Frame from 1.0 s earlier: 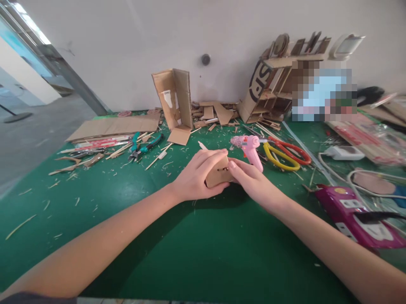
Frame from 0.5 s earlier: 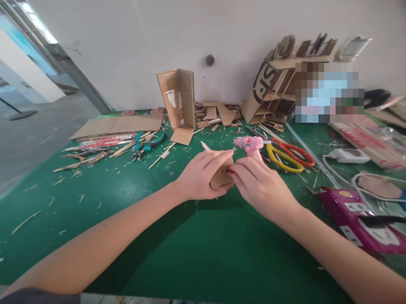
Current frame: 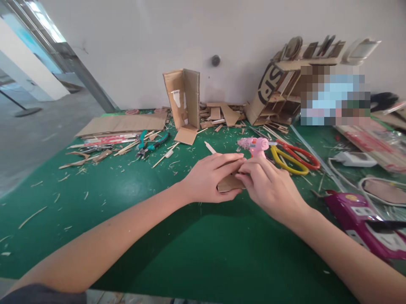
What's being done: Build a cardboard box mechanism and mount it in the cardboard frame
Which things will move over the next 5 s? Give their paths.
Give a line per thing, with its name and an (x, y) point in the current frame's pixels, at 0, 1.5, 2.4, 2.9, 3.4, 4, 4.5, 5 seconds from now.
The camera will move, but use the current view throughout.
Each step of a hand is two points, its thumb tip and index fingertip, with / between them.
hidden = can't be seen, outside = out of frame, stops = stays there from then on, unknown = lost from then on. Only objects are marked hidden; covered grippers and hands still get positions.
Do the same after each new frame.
left hand: (241, 191)/(248, 166) (239, 191)/(244, 170) (235, 183)/(241, 167) (236, 187)/(241, 168) (236, 182)/(240, 166) (236, 183)/(239, 168) stops
right hand: (240, 172)/(243, 175) (251, 146)/(249, 155) (241, 159)/(237, 165) (238, 161)/(235, 167) stops

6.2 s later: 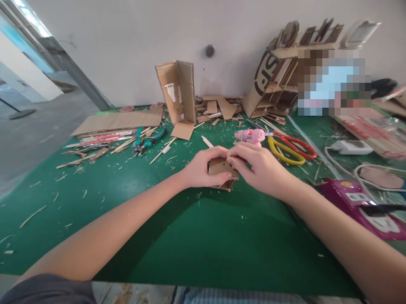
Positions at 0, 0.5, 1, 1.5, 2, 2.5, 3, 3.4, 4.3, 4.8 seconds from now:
small cardboard box with holes: (221, 173) (221, 166) (220, 158) (221, 161) (223, 162) (223, 161) (228, 161) (219, 150) (219, 155) (220, 151)
left hand: (232, 178)/(233, 163) (229, 175)/(232, 152) (230, 168)/(231, 140) (233, 171)/(234, 144) (235, 171)/(236, 144) (234, 171)/(237, 144) (239, 173)/(244, 143) (229, 160)/(227, 132) (225, 144)/(225, 135) (219, 136)/(222, 130)
right hand: (231, 157)/(230, 165) (234, 152)/(229, 151) (228, 154)/(214, 157) (230, 155)/(221, 157) (231, 157)/(221, 156) (231, 158)/(221, 154) (231, 153)/(225, 156) (236, 146)/(226, 153) (227, 166)/(226, 166) (231, 157)/(230, 160)

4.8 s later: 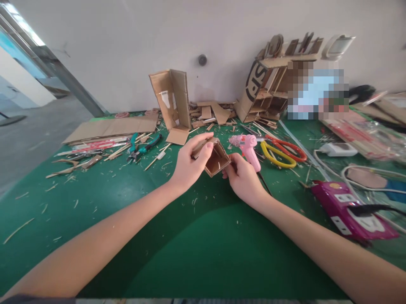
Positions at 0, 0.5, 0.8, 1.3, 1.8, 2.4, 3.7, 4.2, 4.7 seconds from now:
small cardboard box with holes: (214, 157) (215, 160) (215, 161) (215, 161) (214, 162) (216, 160) (216, 167) (215, 166) (216, 176)
thin metal awl: hidden hidden hidden hidden hidden hidden (258, 148) (276, 145) (251, 141)
left hand: (211, 143)/(215, 136) (203, 146)/(206, 140) (202, 148)/(206, 142) (201, 148)/(206, 143) (200, 147)/(205, 144) (208, 149)/(210, 141) (224, 180)/(223, 138) (223, 182)/(225, 148) (222, 181)/(223, 168)
right hand: (225, 162)/(224, 166) (206, 177)/(222, 167) (206, 177)/(222, 167) (205, 177)/(221, 167) (206, 176)/(219, 165) (206, 177)/(217, 163) (256, 146)/(248, 151) (294, 121)/(270, 159) (268, 117)/(250, 158)

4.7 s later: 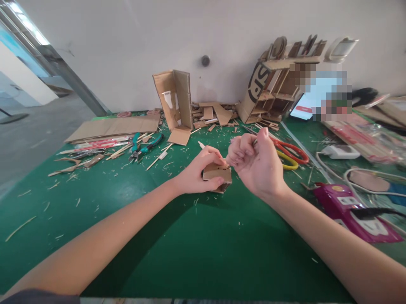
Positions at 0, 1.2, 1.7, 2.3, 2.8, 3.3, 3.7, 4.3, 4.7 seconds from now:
small cardboard box with holes: (218, 177) (217, 178) (215, 178) (217, 179) (217, 179) (216, 177) (215, 177) (209, 162) (213, 177)
left hand: (224, 182)/(225, 169) (225, 181)/(230, 169) (224, 180)/(226, 171) (225, 181)/(227, 171) (225, 182)/(225, 172) (221, 178)/(221, 171) (222, 179)/(224, 170) (207, 138)/(212, 153) (207, 145)/(207, 154)
right hand: (272, 119)/(253, 159) (262, 127)/(248, 162) (267, 127)/(248, 163) (267, 131)/(246, 164) (250, 139)/(240, 167) (226, 151)/(226, 173) (221, 156)/(224, 174) (236, 153)/(231, 154) (220, 155)/(218, 159)

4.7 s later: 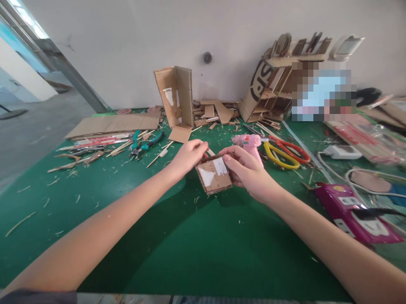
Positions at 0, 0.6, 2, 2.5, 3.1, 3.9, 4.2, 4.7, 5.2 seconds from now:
small cardboard box with holes: (214, 175) (222, 168) (227, 185) (228, 188) (229, 186) (216, 162) (217, 162) (215, 159) (212, 157)
left hand: (209, 143)/(208, 152) (224, 192)/(232, 153) (226, 201)/(232, 180) (230, 204)/(232, 187) (230, 204)/(237, 179) (219, 174)/(224, 145) (219, 174)/(225, 145) (218, 177)/(224, 145) (211, 172)/(219, 140)
right hand: (222, 153)/(219, 158) (292, 117)/(280, 158) (245, 141)/(262, 165) (234, 157)/(258, 172) (267, 133)/(281, 159) (230, 162)/(229, 163) (233, 157)/(227, 159) (234, 156)/(233, 163) (228, 159)/(224, 150)

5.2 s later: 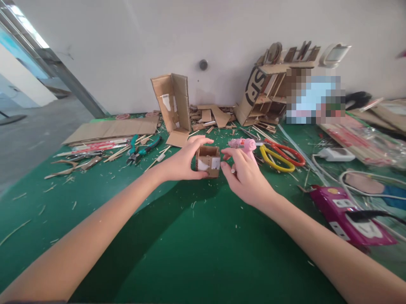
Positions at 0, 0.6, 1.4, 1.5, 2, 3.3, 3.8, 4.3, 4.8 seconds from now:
small cardboard box with holes: (208, 161) (214, 166) (214, 171) (214, 172) (214, 175) stops
thin metal awl: hidden hidden (270, 157) (288, 147) (233, 140) hidden hidden hidden hidden
left hand: (208, 176)/(215, 144) (212, 191)/(216, 141) (214, 182)/(220, 157) (216, 178)/(219, 157) (219, 183)/(214, 166) (218, 181)/(212, 174) (216, 179)/(213, 171) (217, 180)/(218, 165) (217, 181)/(213, 171)
right hand: (224, 163)/(220, 155) (219, 168)/(222, 155) (266, 139)/(252, 159) (297, 106)/(287, 157) (225, 122)/(231, 150) (210, 141)/(221, 161) (211, 138)/(223, 158) (228, 120)/(243, 148) (216, 123)/(232, 151)

